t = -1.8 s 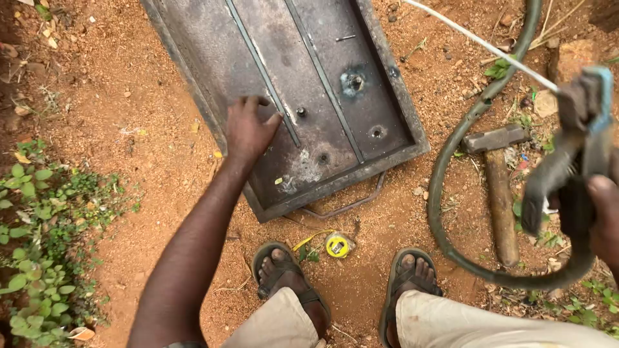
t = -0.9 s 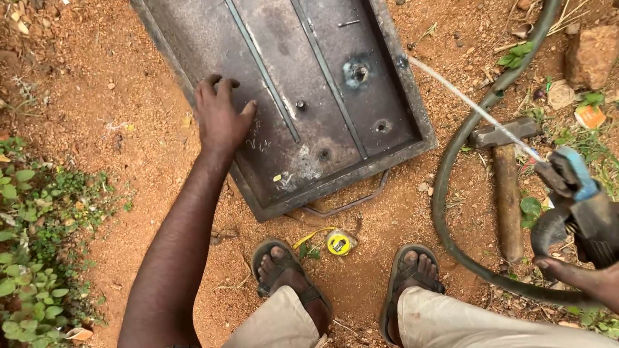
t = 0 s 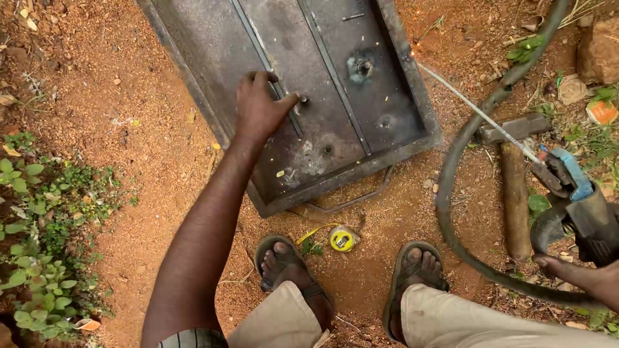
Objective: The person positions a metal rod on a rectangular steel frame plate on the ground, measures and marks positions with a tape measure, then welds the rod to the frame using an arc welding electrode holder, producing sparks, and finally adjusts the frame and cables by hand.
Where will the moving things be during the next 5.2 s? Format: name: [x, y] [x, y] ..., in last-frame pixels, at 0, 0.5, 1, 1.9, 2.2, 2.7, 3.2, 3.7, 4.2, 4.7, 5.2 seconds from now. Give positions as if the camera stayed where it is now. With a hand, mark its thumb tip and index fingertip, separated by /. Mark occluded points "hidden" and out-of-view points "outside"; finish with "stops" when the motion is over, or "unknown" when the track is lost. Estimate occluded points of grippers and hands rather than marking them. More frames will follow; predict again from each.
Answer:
welding electrode holder with rod and cable: [580, 203] [494, 180] [467, 181] [464, 183] [462, 181] [478, 172] [504, 202] [507, 207] [486, 197] [481, 180] [584, 160]
short steel pin: [304, 100] [304, 100] [304, 100] [301, 103] [298, 102] [309, 88] [307, 80] [308, 65] [303, 57] [292, 67] [267, 97]
left hand: [297, 98]/[272, 79] [301, 105]/[274, 87] [302, 107]/[272, 89] [302, 108]/[273, 86] [297, 108]/[283, 95] [227, 58]/[219, 44] [265, 67]/[262, 58] [313, 79]/[304, 71] [302, 61]/[295, 57] [282, 58]/[282, 59] [261, 93]/[263, 89]
right hand: [588, 283]/[554, 256] [476, 244]/[495, 191] [451, 236]/[470, 189] [450, 237]/[468, 187] [447, 236]/[461, 189] [475, 209]/[473, 185] [486, 256]/[506, 196] [483, 261]/[509, 199] [457, 249]/[488, 196] [461, 234]/[482, 194] [547, 199]/[567, 184]

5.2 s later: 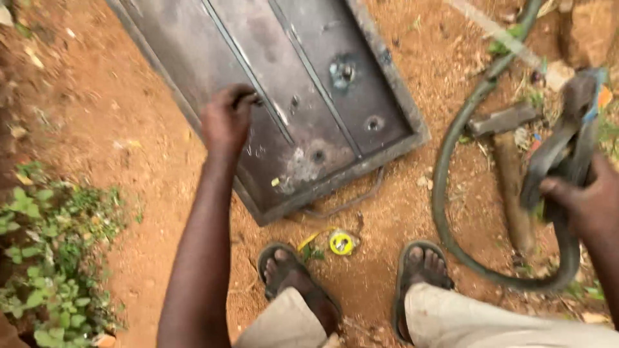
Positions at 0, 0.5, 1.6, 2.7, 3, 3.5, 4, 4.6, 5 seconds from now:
welding electrode holder with rod and cable: [571, 140] [556, 104] [418, 44] stops
yellow tape measure: [340, 243] [340, 243] [342, 245] [218, 122] [215, 119] [221, 121] [219, 125] [229, 114] [233, 115]
short steel pin: [256, 100] [288, 105] [288, 105] [284, 99] stops
left hand: [251, 96]/[253, 91] [290, 107]/[287, 99] [292, 114]/[290, 91] [242, 137]/[237, 121] [229, 130]/[222, 121] [233, 132]/[227, 121] [232, 133]/[228, 129] [244, 124]/[238, 119] [247, 122]/[241, 118]
right hand: [541, 181]/[560, 166] [581, 110]/[570, 110] [364, 256]/[333, 244] [367, 48]/[367, 45] [355, 47]/[358, 42] [369, 52]/[370, 42] [342, 72]/[343, 67] [346, 56]/[349, 53] [308, 129]/[314, 115]

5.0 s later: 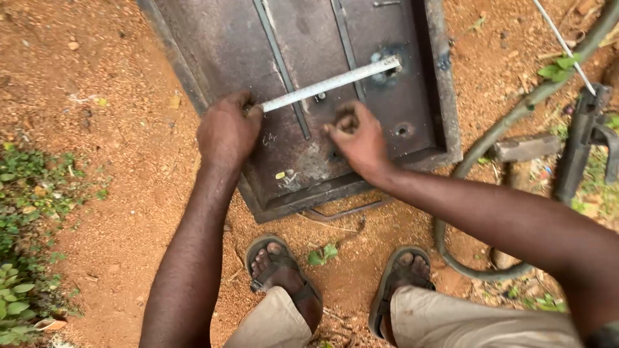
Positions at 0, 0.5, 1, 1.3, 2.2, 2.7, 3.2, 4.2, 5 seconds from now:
right hand: [329, 128]/[338, 111] [322, 105]/[334, 102] [321, 105]/[329, 100] [319, 105]/[327, 102] [318, 106]/[329, 102] [318, 105]/[329, 106] [318, 105]/[326, 107] [314, 108]/[324, 86] [377, 96]/[389, 78]

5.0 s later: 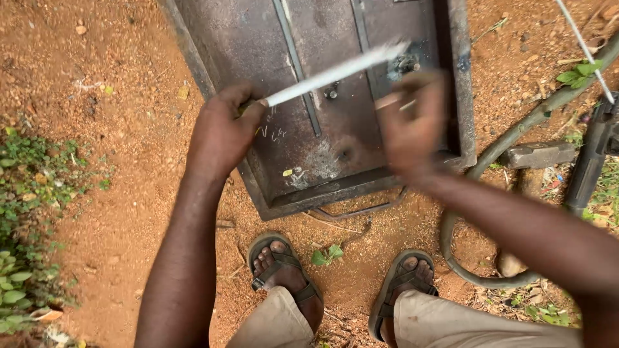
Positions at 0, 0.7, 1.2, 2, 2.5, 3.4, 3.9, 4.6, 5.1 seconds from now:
yellow tape measure: [255, 105] [308, 86] [329, 54] [332, 56] [331, 57] stops
left hand: [261, 104]/[260, 101] [298, 85]/[304, 79] [325, 43]/[326, 39] [327, 46]/[326, 43] stops
right hand: [388, 98]/[402, 80] [363, 171]/[362, 166] [373, 172]/[378, 171] [358, 113]/[355, 88] [337, 98]/[342, 68] [333, 98]/[339, 78] stops

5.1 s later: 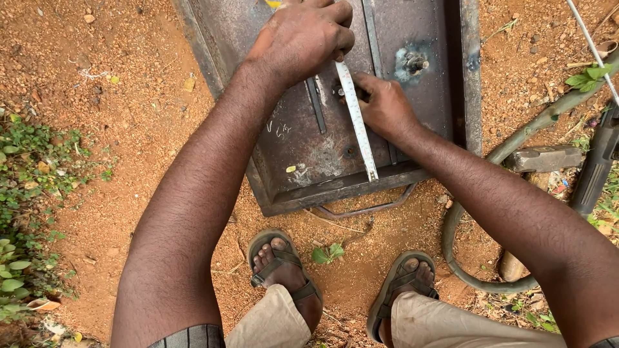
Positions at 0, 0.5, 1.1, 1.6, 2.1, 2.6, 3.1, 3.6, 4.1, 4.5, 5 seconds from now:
yellow tape measure: [339, 58] [339, 58] [339, 58] [338, 57] [332, 66] [267, 88] [267, 90] [266, 96] stops
left hand: [342, 50]/[338, 49] [342, 50]/[337, 48] [341, 49]/[335, 49] [340, 49]/[337, 47] [335, 58]/[330, 60] [274, 89]/[264, 87] [274, 90]/[264, 90] [275, 95]/[264, 92] stops
right hand: [344, 102]/[348, 79] [344, 99]/[348, 83] [345, 100]/[349, 82] [346, 100]/[350, 79] [386, 140]/[385, 132] [423, 52]/[422, 48] [418, 49]/[421, 42] [416, 50]/[419, 41] [415, 47]/[419, 38] [417, 45]/[418, 38] [386, 92]/[389, 88]

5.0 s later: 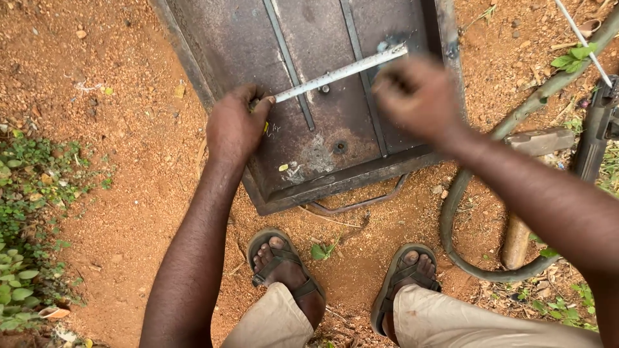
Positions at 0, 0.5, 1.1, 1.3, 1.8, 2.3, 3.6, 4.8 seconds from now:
yellow tape measure: [264, 102] [264, 104] [264, 103] [263, 103] [263, 103] [264, 103] [264, 102] [326, 49]
left hand: [272, 102]/[262, 100] [271, 104]/[263, 104] [272, 104]/[263, 103] [271, 103]/[263, 103] [270, 103]/[262, 102] [271, 103]/[263, 103] [270, 102]/[261, 103] [328, 35]/[326, 34]
right hand: [376, 88]/[378, 83] [330, 104]/[339, 98] [328, 101]/[336, 95] [328, 101]/[336, 95] [328, 102]/[335, 96] [327, 101]/[335, 96] [329, 105]/[339, 95] [360, 164]/[371, 162]

